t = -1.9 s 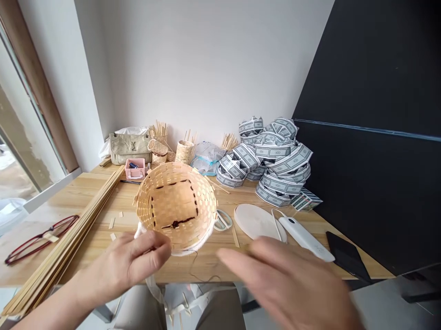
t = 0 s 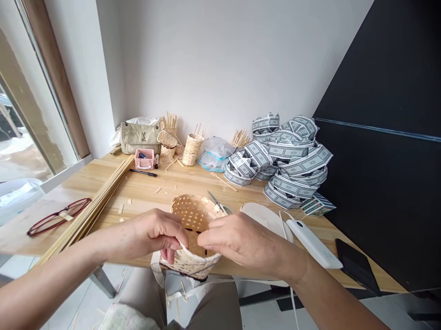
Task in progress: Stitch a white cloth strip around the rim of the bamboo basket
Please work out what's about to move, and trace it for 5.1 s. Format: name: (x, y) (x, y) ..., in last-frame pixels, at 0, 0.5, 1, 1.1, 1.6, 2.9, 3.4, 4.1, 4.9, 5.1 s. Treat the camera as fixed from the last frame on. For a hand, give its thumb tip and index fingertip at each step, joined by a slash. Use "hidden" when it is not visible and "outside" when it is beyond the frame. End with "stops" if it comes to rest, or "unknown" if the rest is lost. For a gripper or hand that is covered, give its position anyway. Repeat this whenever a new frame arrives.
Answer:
woven bamboo basket: (194, 236) (200, 230) (193, 225) (192, 224) (180, 210) (133, 167) (181, 190) (197, 193) (165, 170) (167, 171)
white cloth strip: (157, 269) (161, 268) (161, 263) (160, 259) (155, 249) (123, 235) (137, 243) (149, 249) (155, 259) (156, 261)
needle with dark thread: (196, 246) (195, 247) (193, 230) (193, 226) (190, 208) hidden hidden (188, 197) (188, 209) (194, 209)
left hand: (188, 243)/(188, 258) (185, 243)/(191, 263) (187, 233)/(188, 245) (190, 231)/(187, 242) (182, 211)/(183, 213) (136, 180)/(142, 179) (163, 184)/(161, 188) (180, 193)/(178, 198) (176, 203)/(185, 202) (176, 205)/(188, 204)
right hand: (206, 240)/(221, 256) (206, 238)/(208, 253) (197, 230)/(190, 229) (196, 227)/(178, 207) (192, 207)/(184, 206) unknown

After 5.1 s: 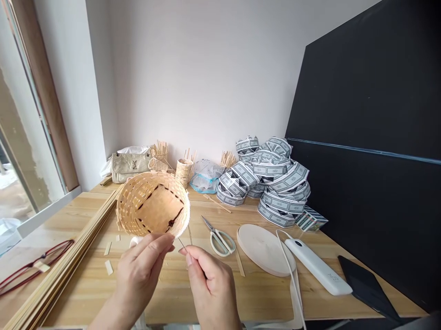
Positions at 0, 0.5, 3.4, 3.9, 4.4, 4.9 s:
woven bamboo basket: (154, 207) (165, 212) (169, 260) (170, 266) (174, 228) (169, 230)
white cloth strip: (140, 321) (146, 247) (136, 313) (135, 318) (143, 317) (140, 325)
needle with dark thread: (183, 246) (183, 245) hidden hidden (240, 254) (180, 276)
left hand: (164, 244)/(176, 241) (170, 250)/(181, 247) (170, 260)/(162, 265) (167, 265)/(166, 266) (155, 273)/(171, 269) (147, 289)/(173, 279)

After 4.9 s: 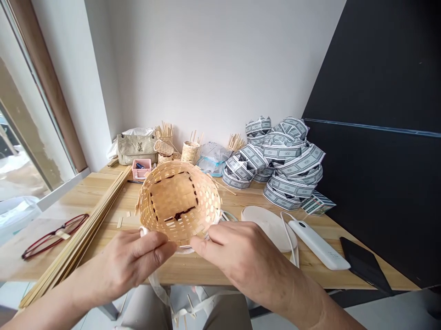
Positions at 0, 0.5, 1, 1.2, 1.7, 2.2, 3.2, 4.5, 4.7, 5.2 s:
woven bamboo basket: (179, 204) (181, 206) (195, 234) (197, 239) (201, 244) (196, 243) (191, 216) (172, 209) (175, 213) (164, 202)
white cloth strip: (156, 282) (157, 282) (154, 282) (155, 286) (156, 290) (157, 288) (162, 275) (151, 250) (152, 254) (146, 252)
needle with dark thread: (191, 246) (190, 248) (194, 254) (196, 258) (191, 268) (192, 266) (182, 248) (246, 213) (256, 200) (260, 213)
left hand: (161, 254)/(184, 247) (163, 253)/(183, 249) (181, 248)/(189, 262) (183, 252)/(187, 269) (181, 258)/(185, 279) (189, 257)/(189, 275) (187, 236)/(187, 247) (148, 206)/(156, 206) (147, 207)/(155, 207) (144, 203)/(150, 200)
right hand: (207, 243)/(207, 257) (207, 244)/(207, 258) (211, 241)/(211, 257) (206, 248)/(216, 265) (199, 256)/(194, 270) (196, 258)/(204, 270) (190, 242)/(167, 207) (256, 213)/(254, 216) (269, 195)/(265, 198) (271, 212)/(267, 210)

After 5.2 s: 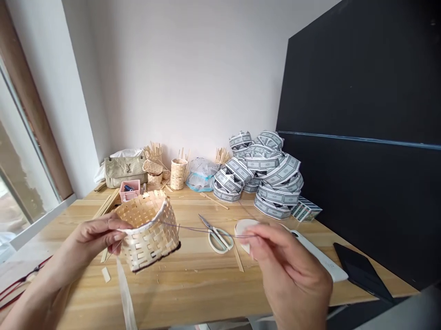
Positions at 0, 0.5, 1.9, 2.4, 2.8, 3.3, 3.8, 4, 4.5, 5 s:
woven bamboo basket: (147, 230) (137, 219) (125, 206) (101, 202) (135, 213) (168, 223) (171, 223) (167, 220) (146, 211) (157, 214)
white cloth strip: (125, 293) (110, 287) (115, 290) (99, 292) (104, 290) (130, 294) (135, 293) (135, 293) (136, 326) (143, 327)
needle with dark thread: (238, 237) hidden (220, 249) (201, 247) (182, 246) (156, 243) (156, 237) (158, 235) (174, 247) (175, 242)
left hand: (125, 234)/(133, 230) (120, 227)/(130, 222) (126, 221)/(133, 217) (107, 216)/(113, 212) (118, 218)/(121, 219) (147, 230)/(147, 233) (152, 232)/(153, 234) (152, 234)/(153, 236) (160, 246)/(166, 244) (164, 250)/(173, 246)

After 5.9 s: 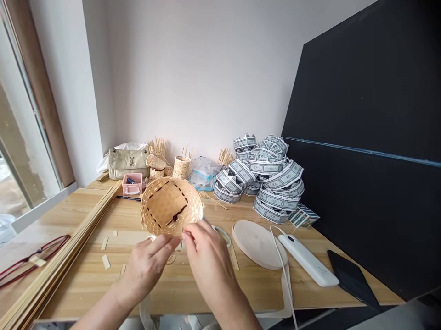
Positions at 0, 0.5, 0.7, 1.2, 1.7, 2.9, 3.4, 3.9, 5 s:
woven bamboo basket: (172, 208) (172, 215) (168, 225) (174, 218) (179, 213) (160, 217) (163, 233) (180, 247) (195, 252)
white cloth strip: (145, 310) (142, 312) (141, 296) (146, 285) (146, 276) (128, 278) (126, 288) (142, 305) (164, 288)
needle with dark thread: (182, 237) (200, 232) (238, 226) (250, 230) (182, 232) hidden hidden (236, 246) (213, 252)
left hand: (169, 245)/(180, 239) (166, 249)/(177, 249) (165, 241)/(169, 250) (167, 222)/(167, 225) (157, 215)/(156, 214) (151, 224)/(154, 230) (158, 234)/(156, 238) (180, 251)/(180, 250) (173, 262)/(165, 268)
right hand: (190, 233)/(183, 240) (210, 218)/(204, 228) (259, 209)/(257, 214) (264, 222)/(265, 225) (189, 242)/(180, 235) unknown

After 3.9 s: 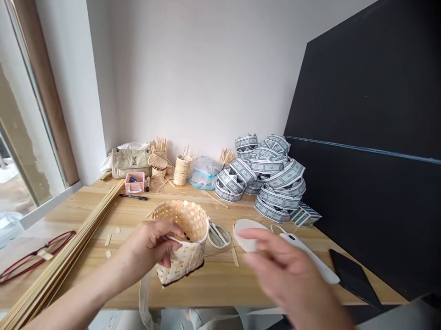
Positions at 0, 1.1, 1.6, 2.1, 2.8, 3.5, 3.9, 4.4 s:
woven bamboo basket: (181, 241) (195, 247) (195, 252) (198, 253) (196, 250) (195, 249) (191, 252) (193, 247)
white cloth strip: (144, 293) (165, 280) (155, 275) (152, 270) (147, 265) (146, 267) (144, 268) (150, 269)
needle with dark thread: (234, 240) (213, 247) (216, 250) (220, 253) (219, 254) (217, 260) (215, 260) (213, 258)
left hand: (180, 244)/(181, 243) (174, 256)/(167, 262) (180, 241)/(175, 237) (188, 227)/(174, 231) (183, 235)/(183, 240) (181, 242)/(178, 243) (178, 240)/(181, 244) (182, 239)/(178, 241)
right hand: (230, 251)/(221, 234) (213, 244)/(207, 254) (214, 248)/(212, 261) (218, 251)/(217, 263) (216, 250)/(211, 259) (217, 255)/(209, 262) (213, 255)/(206, 261) (212, 253)/(204, 257)

